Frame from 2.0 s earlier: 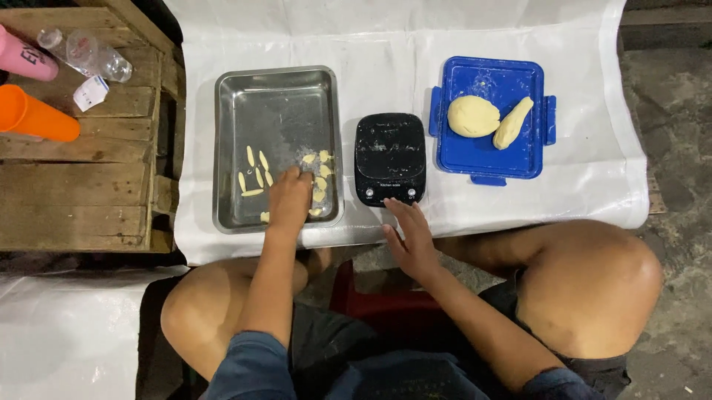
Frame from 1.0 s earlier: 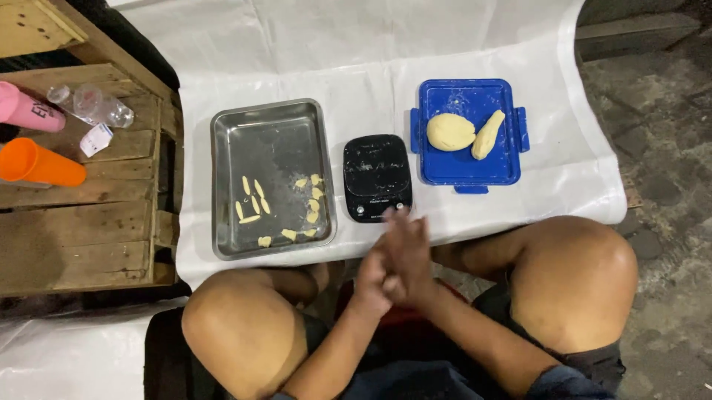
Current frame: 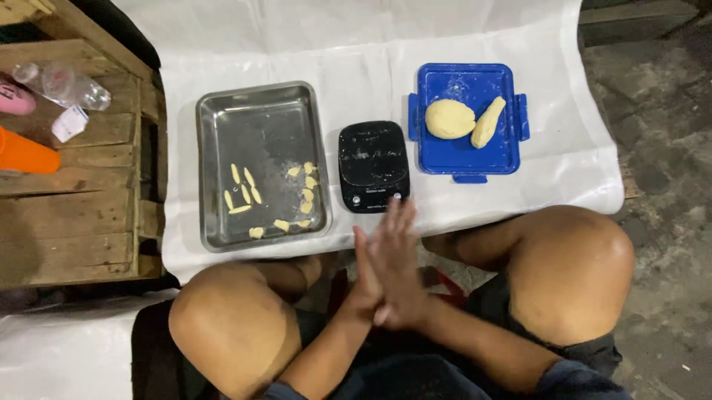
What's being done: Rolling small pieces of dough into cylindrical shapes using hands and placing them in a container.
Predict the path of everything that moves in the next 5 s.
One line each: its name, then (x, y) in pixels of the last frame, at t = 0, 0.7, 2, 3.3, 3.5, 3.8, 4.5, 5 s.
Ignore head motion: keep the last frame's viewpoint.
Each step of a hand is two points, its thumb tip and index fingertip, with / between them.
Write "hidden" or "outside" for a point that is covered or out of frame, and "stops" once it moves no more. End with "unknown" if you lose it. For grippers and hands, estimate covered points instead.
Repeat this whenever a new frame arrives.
left hand: (360, 228)/(399, 206) (351, 215)/(399, 205) (337, 226)/(381, 201) (331, 221)/(389, 201) (327, 223)/(379, 205) (341, 209)/(348, 208) (283, 179)/(281, 168) (299, 174)/(301, 175)
right hand: (380, 321)/(384, 230) (419, 246)/(424, 190) (367, 297)/(368, 222) (360, 308)/(360, 230) (365, 299)/(355, 226) (390, 260)/(391, 201) (371, 246)/(373, 208) (367, 241)/(370, 207)

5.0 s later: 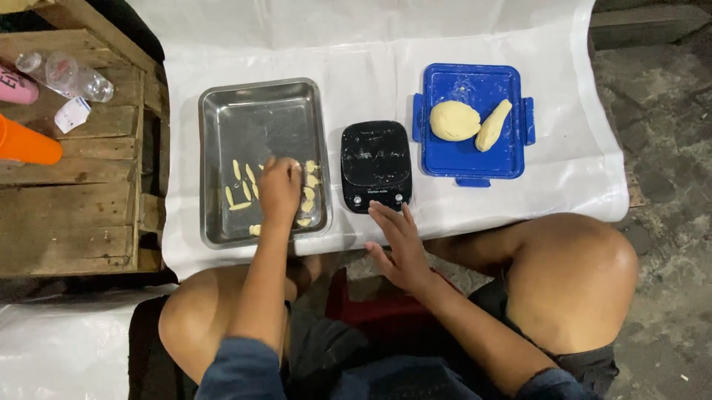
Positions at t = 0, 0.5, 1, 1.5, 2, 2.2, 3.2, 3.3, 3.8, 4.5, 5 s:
small yellow dough piece: (295, 169) hidden hidden hidden hidden hidden hidden hidden hidden (276, 197) (276, 197)
left hand: (299, 173)/(301, 175) (367, 202)/(396, 215) (366, 233)/(403, 231) (368, 226)/(397, 206) (362, 244)/(399, 227) (356, 244)/(400, 227) (333, 220)/(391, 209) (332, 221)/(388, 208) (331, 227)/(347, 233) (260, 205)/(256, 192) (282, 229)/(280, 225)
right hand: (366, 243)/(369, 209) (388, 250)/(380, 229) (377, 313)/(369, 232) (381, 277)/(384, 219) (411, 224)/(411, 196) (411, 250)/(407, 205) (358, 302)/(358, 235) (353, 299)/(357, 232) (380, 279)/(381, 207) (377, 238)/(379, 204) (374, 242)/(375, 213)

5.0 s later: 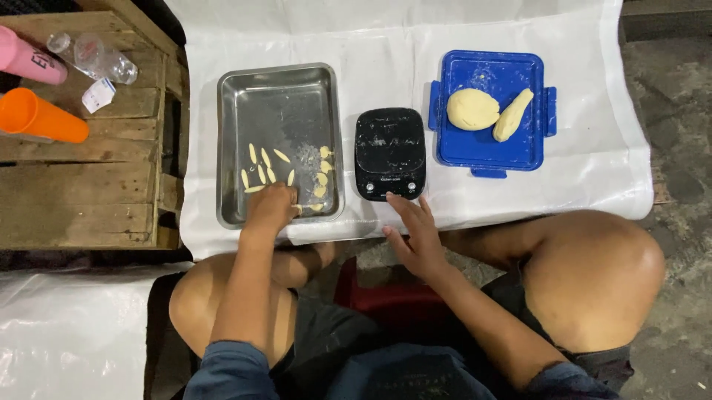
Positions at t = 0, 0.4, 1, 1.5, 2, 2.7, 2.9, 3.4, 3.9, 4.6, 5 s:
small yellow dough piece: (295, 207) (361, 212) hidden hidden hidden hidden hidden hidden hidden hidden hidden
left hand: (295, 212)/(293, 207) (361, 221)/(367, 209) (398, 219)/(425, 207) (367, 224)/(410, 222) (390, 273)/(386, 211) (382, 221)/(420, 199) (383, 208)/(419, 202) (353, 211)/(410, 195) (353, 205)/(407, 194) (350, 201)/(410, 196) (349, 199)/(399, 198)
right hand: (386, 226)/(388, 197) (375, 254)/(379, 209) (401, 273)/(400, 210) (378, 296)/(386, 223) (395, 281)/(402, 201) (392, 266)/(393, 205) (404, 246)/(409, 193) (424, 225)/(426, 175) (374, 275)/(390, 207) (369, 267)/(384, 203) (373, 286)/(372, 218)

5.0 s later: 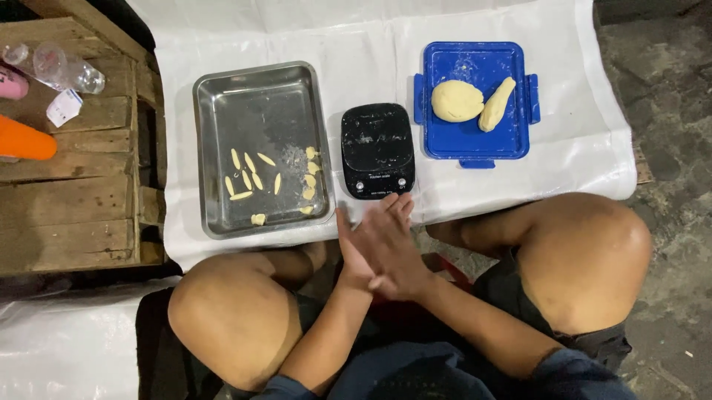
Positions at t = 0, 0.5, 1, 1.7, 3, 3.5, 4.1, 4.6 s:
small yellow dough piece: hidden (299, 199) (263, 194) stops
left hand: (338, 201)/(389, 196) (309, 206)/(307, 183) (253, 200)/(241, 188) (262, 219)/(256, 216) (355, 218)/(391, 191) (380, 219)/(414, 209) (375, 218)/(417, 213) (360, 205)/(407, 194)
right hand: (370, 289)/(364, 219) (410, 221)/(415, 175) (392, 214)/(394, 183) (387, 216)/(389, 187) (389, 339)/(387, 219) (403, 243)/(413, 195) (384, 239)/(406, 188) (365, 297)/(363, 215)

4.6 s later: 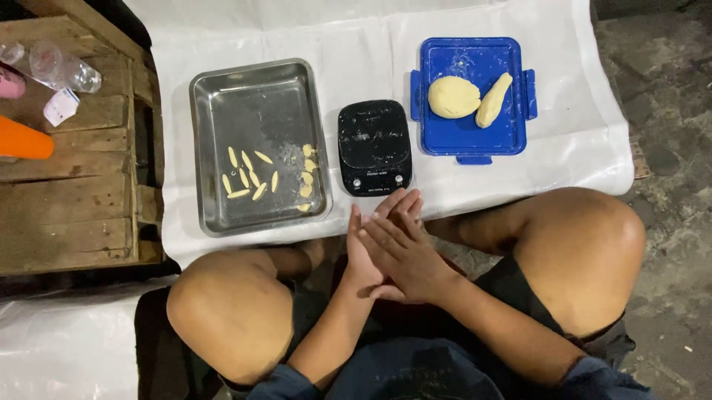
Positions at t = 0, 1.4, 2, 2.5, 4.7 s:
small yellow dough piece: hidden hidden (368, 222) hidden (272, 193)
left hand: (356, 201)/(403, 190) (329, 204)/(382, 186) (349, 203)/(370, 200) (273, 206)/(275, 186) (353, 221)/(385, 226)
right hand: (361, 293)/(359, 211) (354, 292)/(347, 226) (401, 222)/(402, 176) (387, 210)/(387, 183) (394, 290)/(393, 203)

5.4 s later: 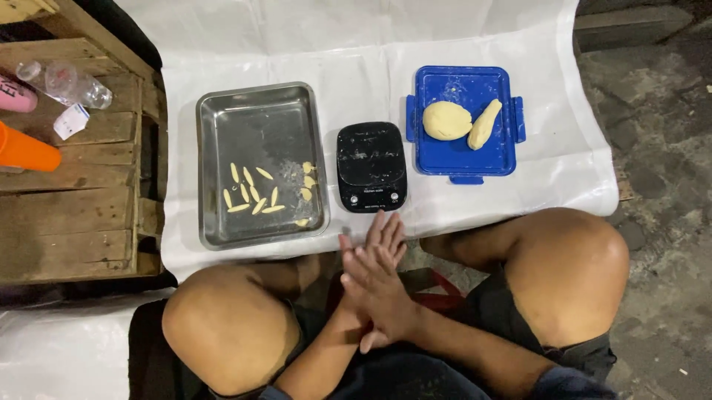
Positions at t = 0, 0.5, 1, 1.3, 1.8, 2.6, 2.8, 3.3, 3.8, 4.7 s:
small yellow dough piece: hidden hidden hidden (371, 263) hidden hidden hidden (367, 245) hidden hidden
left hand: (344, 237)/(386, 213) (362, 239)/(398, 234) (352, 226)/(381, 227) (336, 222)/(380, 227) (334, 227)/(389, 215) (338, 227)/(390, 213) (334, 225)/(387, 210) (348, 225)/(369, 226) (255, 214)/(254, 202) (300, 220)/(295, 217)
right hand: (357, 339)/(352, 250) (382, 275)/(386, 210) (376, 271)/(381, 215) (379, 287)/(373, 217) (345, 317)/(356, 240) (364, 299)/(362, 240) (358, 300)/(358, 238) (418, 242)/(414, 187) (390, 231)/(392, 196) (377, 229)/(377, 204)

